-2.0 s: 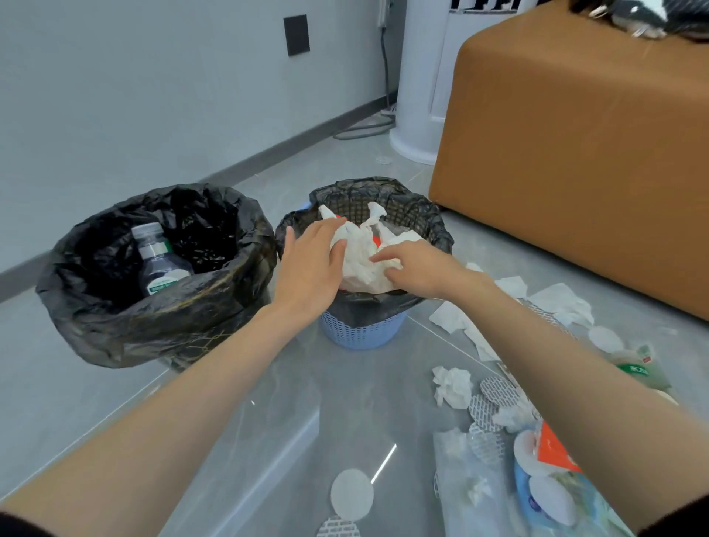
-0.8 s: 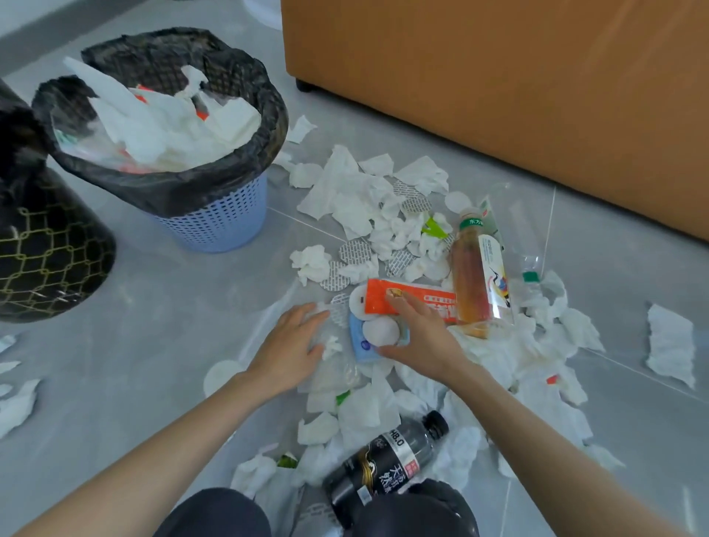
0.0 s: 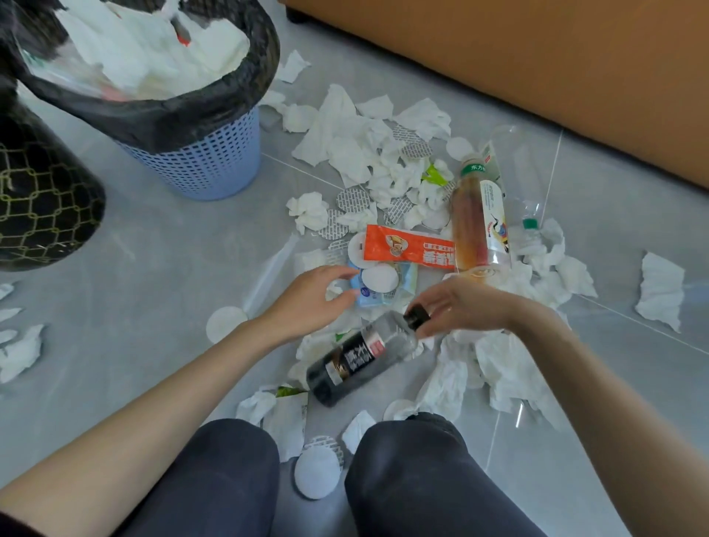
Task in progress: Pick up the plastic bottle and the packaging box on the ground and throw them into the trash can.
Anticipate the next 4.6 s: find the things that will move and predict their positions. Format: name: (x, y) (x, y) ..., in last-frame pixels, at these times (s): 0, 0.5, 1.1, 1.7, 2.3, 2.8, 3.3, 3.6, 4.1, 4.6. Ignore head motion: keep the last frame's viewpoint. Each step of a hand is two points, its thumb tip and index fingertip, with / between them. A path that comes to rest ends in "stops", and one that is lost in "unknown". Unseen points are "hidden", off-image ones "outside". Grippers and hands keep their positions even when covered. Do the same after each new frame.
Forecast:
black-capped plastic bottle: (363, 354) (354, 268) (344, 234) (165, 53) outside outside outside outside outside outside
tea bottle with white cap: (480, 221) (480, 221) (470, 207) outside outside outside outside outside outside outside
left hand: (358, 290)/(361, 270) (385, 282)/(363, 245) (376, 241)/(351, 205) outside/(170, 15) outside outside outside outside outside (270, 151)/(279, 110)
right hand: (416, 335)/(402, 318) (453, 206)/(455, 197) (449, 219)/(490, 217) outside outside outside outside outside outside (365, 202)/(357, 189)

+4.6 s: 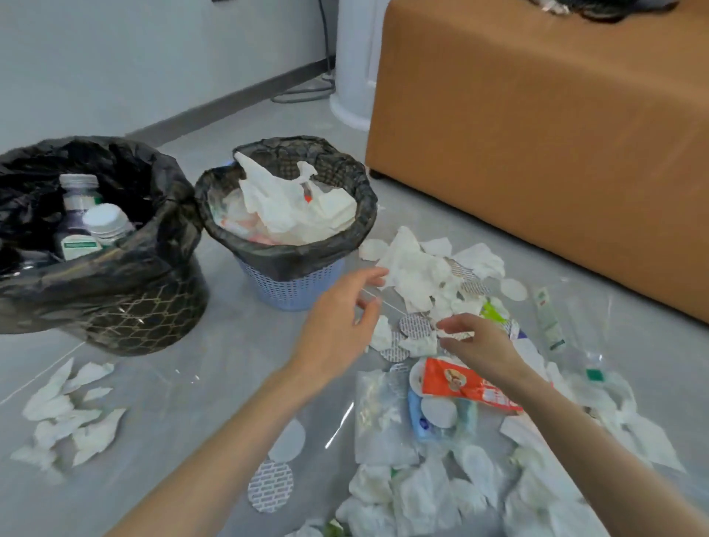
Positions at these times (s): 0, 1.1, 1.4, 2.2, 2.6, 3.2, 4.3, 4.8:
blue wet-wipe packet: (441, 414) (403, 414) (439, 378) (459, 262) (449, 199) (281, 170) (303, 204) (304, 240)
translucent plastic bag: (383, 416) (375, 441) (392, 428) (381, 338) (331, 171) (247, 180) (260, 201) (260, 201)
orange snack wrapper: (471, 385) (443, 372) (469, 335) (467, 325) (458, 310) (458, 310) (451, 311) (423, 325)
left hand: (377, 296)/(389, 267) (378, 444)/(369, 372) (402, 437)/(363, 372) (381, 339)/(367, 316) (327, 168)/(310, 159) (227, 170)/(209, 131) (332, 231)/(328, 222) (331, 238)/(326, 250)
right hand: (440, 340)/(434, 327) (406, 413)/(430, 391) (447, 381)/(442, 367) (460, 269)/(462, 253) (449, 211)/(455, 194) (296, 189)/(297, 162) (413, 324)/(420, 286) (402, 332)/(391, 322)

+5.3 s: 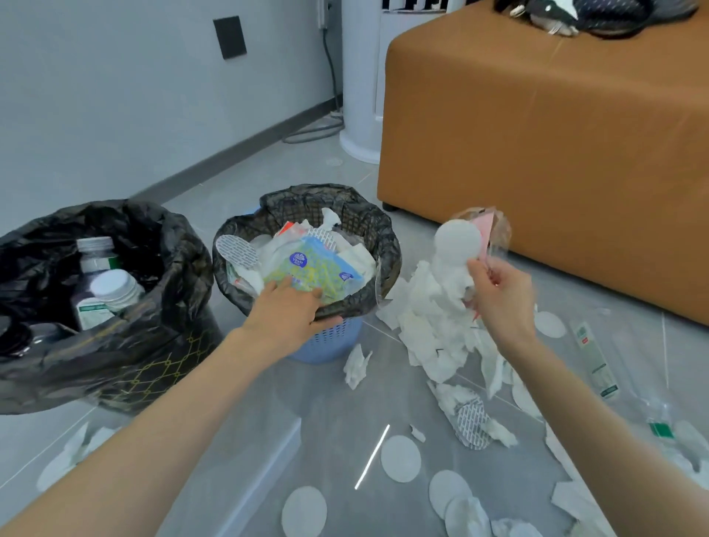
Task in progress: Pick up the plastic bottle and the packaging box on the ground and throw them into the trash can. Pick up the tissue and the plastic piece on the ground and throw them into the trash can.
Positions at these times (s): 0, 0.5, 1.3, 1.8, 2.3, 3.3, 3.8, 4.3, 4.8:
orange snack wrapper: (483, 249) (339, 206) (327, 279) (360, 217) stops
bunch of white tissues with orange scrap: hidden hidden hidden hidden (612, 492) (562, 433) (557, 426) (548, 329) (350, 239)
wad of crumpled white tissues: outside outside outside outside outside outside (449, 511) (481, 338) (297, 249)
left hand: (339, 317)/(320, 296) (331, 339)/(319, 322) (309, 370)/(305, 314) (328, 363)/(311, 262) (445, 308)/(459, 271) outside/(529, 531) (440, 484)/(437, 491) (459, 330)/(475, 315) (268, 244)/(274, 203)
right hand: (474, 258)/(484, 290) (335, 212)/(333, 228) (353, 311)/(333, 299) (357, 271)/(373, 260) (512, 342)/(506, 318) (579, 450)/(576, 445) (564, 425)/(556, 415) (554, 318)/(540, 310) (337, 223)/(340, 206)

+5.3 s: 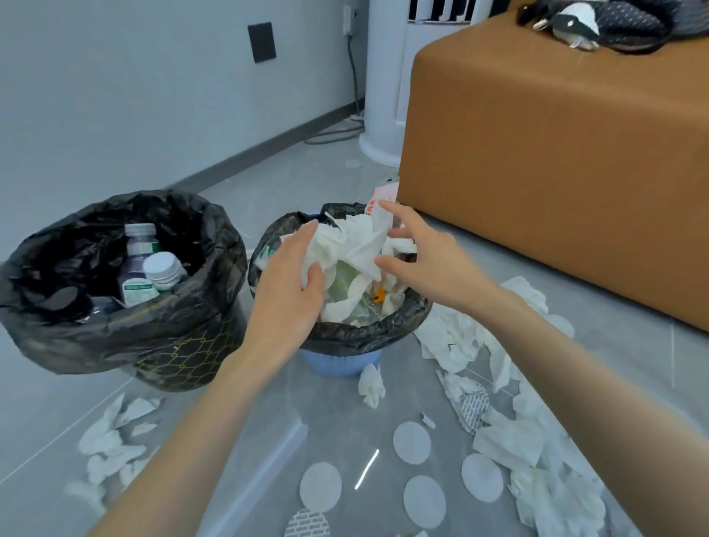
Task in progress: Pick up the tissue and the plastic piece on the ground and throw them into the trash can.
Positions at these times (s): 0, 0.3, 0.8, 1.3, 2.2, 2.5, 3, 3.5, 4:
bunch of tissues and white-green packaging: outside outside outside outside outside outside (465, 422) (393, 233) (334, 261)
left hand: (315, 260)/(315, 215) (402, 287)/(427, 253) (492, 464)/(512, 431) outside outside outside (440, 449)/(450, 442) (361, 254)/(366, 239) (303, 228)/(283, 180)
right hand: (377, 254)/(378, 199) (469, 297)/(463, 282) (566, 502)/(552, 486) outside outside outside (497, 436)/(490, 428) (420, 230)/(413, 219) (387, 262)/(385, 190)

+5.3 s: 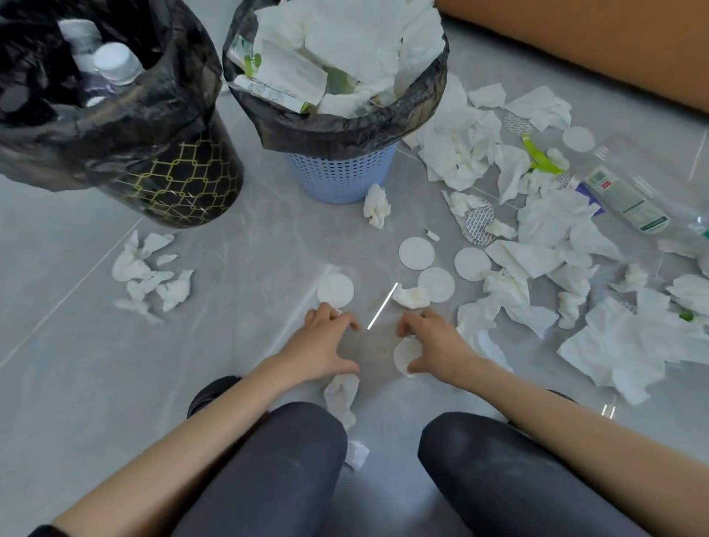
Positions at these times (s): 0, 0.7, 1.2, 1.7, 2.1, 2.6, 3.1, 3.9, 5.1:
round printed seal disc: (328, 327) (328, 327) (328, 330) (331, 328) (324, 320) (412, 300) (408, 293) (312, 41) hidden
round white plastic disc: (335, 290) (335, 290) (333, 303) (324, 323) (321, 319) (409, 298) (408, 291) (306, 38) hidden
white tissues bunched with a round disc: (409, 355) (353, 403) (373, 356) (358, 380) (420, 320) (485, 330) (502, 244) (360, 20) (338, 119)
left hand: (360, 365)/(360, 323) (315, 348)/(333, 305) (337, 343)/(341, 295) (336, 346)/(335, 306) (334, 336)/(319, 307) (414, 308)/(423, 270) (416, 299)/(414, 285) (329, 19)/(314, 4) (326, 129)/(327, 113)
right hand: (409, 367)/(401, 333) (351, 416)/(350, 390) (377, 353)/(379, 348) (360, 388)/(353, 366) (412, 328)/(410, 312) (478, 337)/(484, 314) (510, 225)/(516, 222) outside/(379, 2) (351, 122)/(350, 115)

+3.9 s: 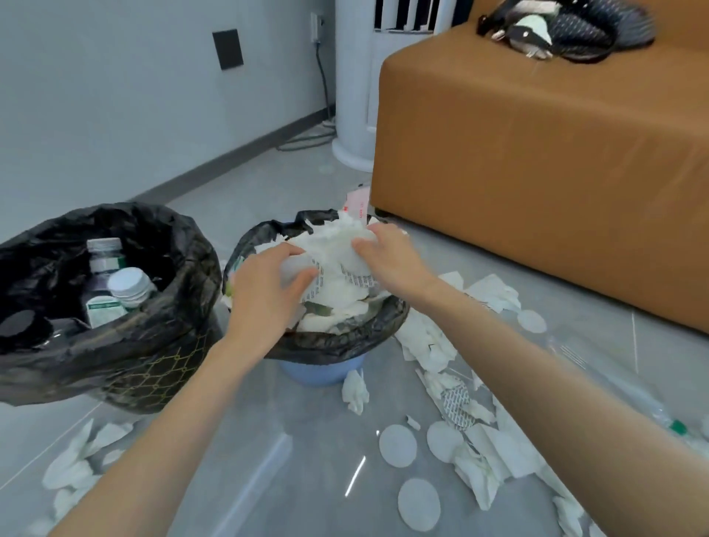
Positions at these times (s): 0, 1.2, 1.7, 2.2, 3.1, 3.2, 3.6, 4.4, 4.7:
white tissues bunched with a round disc: (341, 257) (319, 301) (320, 293) (313, 283) stops
crumpled white tissue: (498, 448) (498, 448) (498, 448) (498, 448) (508, 420) (512, 419) (509, 400) (470, 425) (462, 396)
left hand: (317, 265)/(305, 251) (309, 315)/(310, 299) (304, 292)/(300, 279) (389, 241)/(393, 220) (428, 469)/(404, 383) (427, 471)/(403, 385) (414, 431)/(420, 401) (421, 469)/(391, 396) (395, 446)/(370, 384)
right hand: (356, 237)/(356, 248) (332, 310)/(330, 302) (341, 286)/(335, 277) (455, 280)/(443, 279) (494, 449)/(488, 436) (505, 445)/(495, 439) (501, 397)/(505, 387) (465, 432)/(461, 419) (452, 397)/(453, 395)

